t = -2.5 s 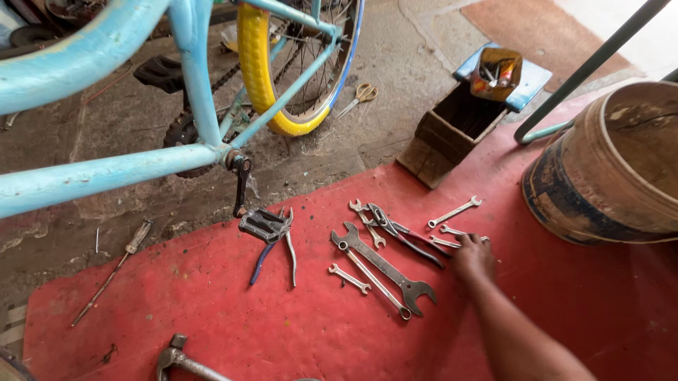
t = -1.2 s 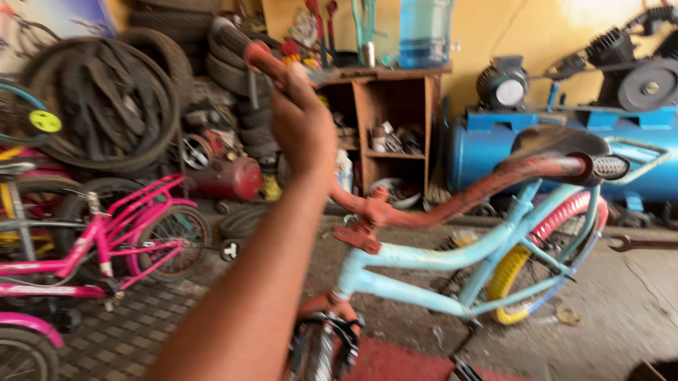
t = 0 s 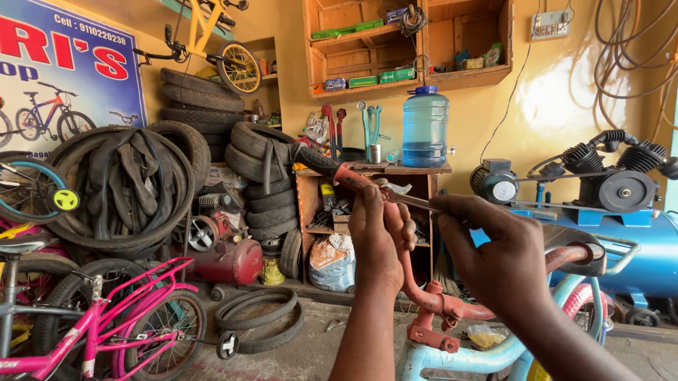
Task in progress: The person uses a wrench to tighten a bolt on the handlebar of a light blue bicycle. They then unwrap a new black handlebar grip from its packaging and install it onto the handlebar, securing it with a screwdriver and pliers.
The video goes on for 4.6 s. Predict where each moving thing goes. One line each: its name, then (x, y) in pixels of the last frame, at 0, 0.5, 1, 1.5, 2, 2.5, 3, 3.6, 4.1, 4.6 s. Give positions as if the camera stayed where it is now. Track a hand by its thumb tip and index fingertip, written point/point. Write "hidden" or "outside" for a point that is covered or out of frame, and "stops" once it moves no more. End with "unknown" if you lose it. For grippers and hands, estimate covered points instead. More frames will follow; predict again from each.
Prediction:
small silver wrench: (422, 203) (413, 223) (398, 176) (426, 151) (472, 210) (462, 197) (392, 175) (439, 220) (437, 195) (424, 140)
light blue bicycle with red handlebar: (493, 339) (505, 334) (487, 341) (496, 343) (504, 347) (503, 345) (493, 340) (459, 337) (482, 336) (476, 334)
left hand: (368, 186)/(387, 196) (365, 189)/(388, 194) (382, 190)/(400, 204) (389, 183)/(417, 189) (378, 165)/(421, 201) (371, 164)/(412, 189) (356, 166)/(397, 198) (351, 168)/(392, 194) (353, 168)/(392, 194) (346, 167)/(386, 194)
right hand: (443, 217)/(440, 201) (423, 240)/(421, 219) (388, 143)/(393, 133) (455, 131)/(455, 129) (504, 212)/(506, 202) (491, 191)/(484, 178) (371, 137)/(376, 131) (463, 228)/(479, 228) (458, 179)/(467, 166) (436, 111)/(435, 117)

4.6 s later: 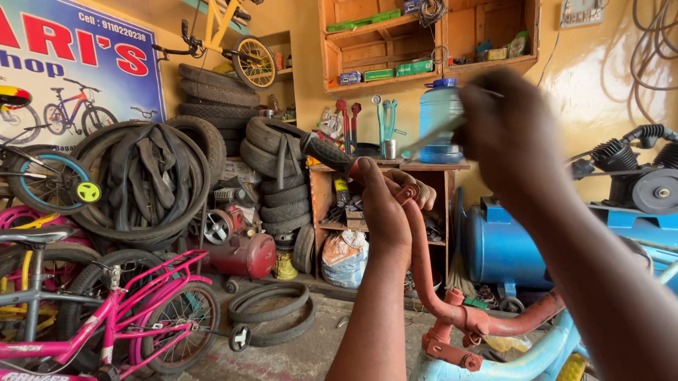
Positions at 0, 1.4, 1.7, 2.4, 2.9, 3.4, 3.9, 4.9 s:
small silver wrench: (440, 132) (402, 173) (415, 189) (449, 232) (413, 163) (415, 225) (440, 216) (402, 166)
light blue bicycle with red handlebar: (493, 341) (498, 339) (496, 341) (505, 351) (508, 344) (486, 358) (498, 344) (494, 337)
left hand: (357, 161)/(398, 190) (371, 168)/(404, 195) (384, 182)/(405, 198) (377, 163)/(408, 186) (371, 167)/(412, 190) (358, 166)/(386, 185) (368, 163)/(388, 172) (380, 164)/(399, 179)
right hand: (454, 101)/(453, 108) (371, 139)/(374, 129) (332, 216)/(343, 201) (476, 285)/(462, 265) (391, 126)/(385, 110) (430, 301)/(405, 275) (468, 255)/(461, 235) (381, 143)/(364, 120)

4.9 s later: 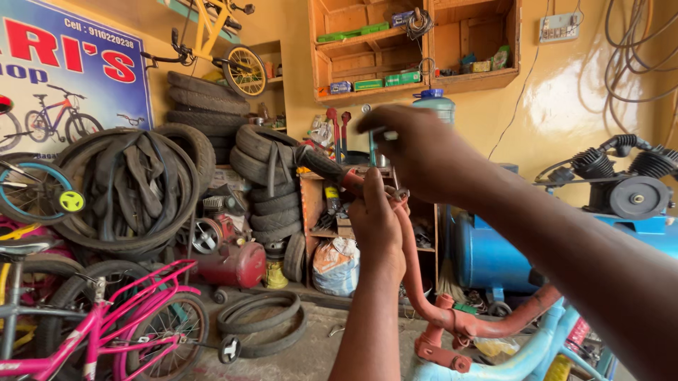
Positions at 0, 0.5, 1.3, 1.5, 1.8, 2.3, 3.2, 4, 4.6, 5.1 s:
small silver wrench: (394, 175) (432, 211) (432, 218) (444, 183) (444, 181) (444, 178) hidden hidden (410, 193) (471, 164)
left hand: (373, 173)/(391, 187) (370, 174)/(388, 192) (378, 174)/(396, 199) (381, 173)/(398, 201) (381, 176)/(396, 197) (381, 172)/(398, 197) (352, 176)/(376, 192) (352, 176)/(371, 199) (354, 172)/(375, 199) (358, 173)/(376, 196)
right hand: (374, 153)/(357, 131) (459, 252)/(456, 247) (458, 251)/(449, 237) (464, 164)/(461, 158) (376, 221)/(357, 190) (462, 174)/(457, 158) (396, 204)/(393, 183) (390, 204)/(397, 190) (390, 201)/(396, 189) (440, 167)/(442, 164)

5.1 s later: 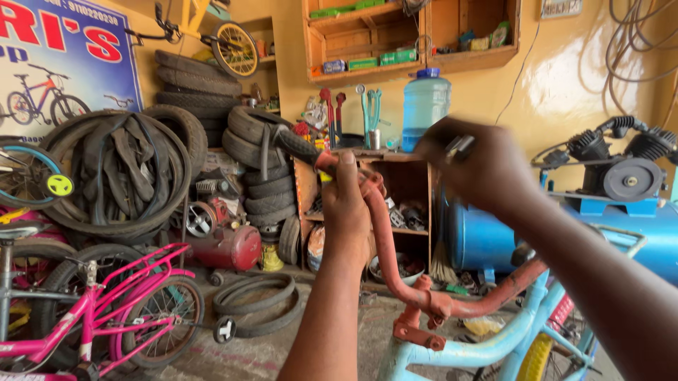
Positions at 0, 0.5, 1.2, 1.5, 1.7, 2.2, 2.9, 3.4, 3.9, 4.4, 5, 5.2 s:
left hand: (344, 156)/(363, 180) (348, 161)/(368, 186) (353, 157)/(371, 181) (355, 157)/(375, 184) (356, 158)/(378, 181) (354, 156)/(380, 176) (354, 153)/(378, 178) (356, 153)/(380, 176) stops
right hand: (426, 150)/(429, 147) (390, 187)/(389, 169) (391, 188)/(388, 171) (395, 193)/(396, 171) (390, 191)/(394, 174) (394, 194)/(384, 170) (392, 191)/(391, 171) (391, 190)/(391, 170) (397, 188)/(392, 171) (396, 190)/(397, 173) (384, 185)/(401, 174) (394, 191)/(399, 173)

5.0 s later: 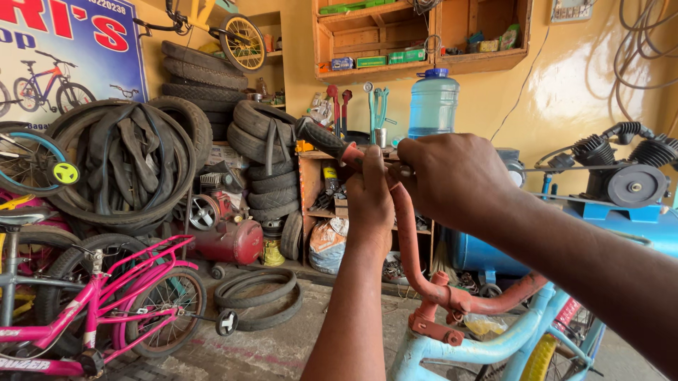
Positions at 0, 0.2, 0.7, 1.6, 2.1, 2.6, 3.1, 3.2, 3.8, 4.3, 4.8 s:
small silver wrench: hidden hidden hidden (444, 200) (434, 204) (425, 208) (414, 214) (441, 216) (437, 182) (433, 154) (432, 170)
light blue bicycle with red handlebar: (484, 321) (485, 320) (485, 322) (471, 331) (474, 329) (490, 327) (491, 351) (494, 332) (491, 337) (491, 329) (489, 358)
left hand: (371, 150)/(395, 168) (372, 150)/(394, 172) (374, 151)/(395, 176) (397, 161)/(405, 188) (389, 160)/(401, 185) (395, 161)/(403, 169) (399, 158)/(400, 185) (397, 159)/(401, 185) (392, 158)/(397, 177) (395, 157)/(402, 182) (386, 158)/(392, 186)
right hand: (398, 182)/(414, 171) (408, 187)/(413, 170) (401, 151)/(422, 156) (465, 196)/(446, 194) (456, 209)/(451, 226) (394, 167)/(409, 158) (415, 269)/(402, 247) (449, 258)/(443, 245) (381, 226)/(369, 207) (457, 118)/(454, 108) (413, 298)/(395, 273)

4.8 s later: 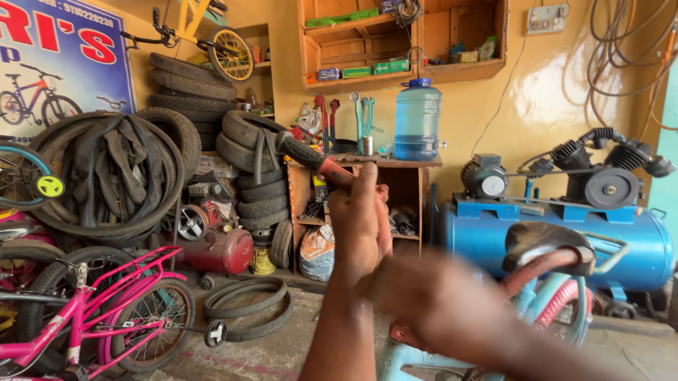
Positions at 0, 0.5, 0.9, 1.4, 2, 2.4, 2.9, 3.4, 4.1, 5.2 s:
small silver wrench: (409, 178) (410, 190) (405, 186) (375, 163) (389, 198) (382, 166) (382, 187) (392, 180) (402, 173) hidden
light blue bicycle with red handlebar: (466, 358) (445, 325) (451, 326) (451, 320) (451, 323) (450, 321) (451, 327) (441, 330) (455, 333) (447, 318)
left hand: (366, 166)/(372, 193) (356, 167)/(367, 190) (360, 167)/(366, 195) (356, 167)/(365, 195) (350, 164)/(356, 198) (351, 165)/(357, 196) (352, 168)/(361, 190) (358, 167)/(362, 187) (370, 168)/(375, 201) (353, 186)/(364, 197)
right hand: (390, 302)/(371, 278) (443, 186)/(440, 180) (431, 175)/(424, 169) (351, 128)/(361, 120) (409, 222)/(399, 200) (384, 161)/(377, 142) (396, 187)/(387, 186) (333, 100)/(339, 98) (429, 101)/(418, 110) (381, 167)/(388, 184)

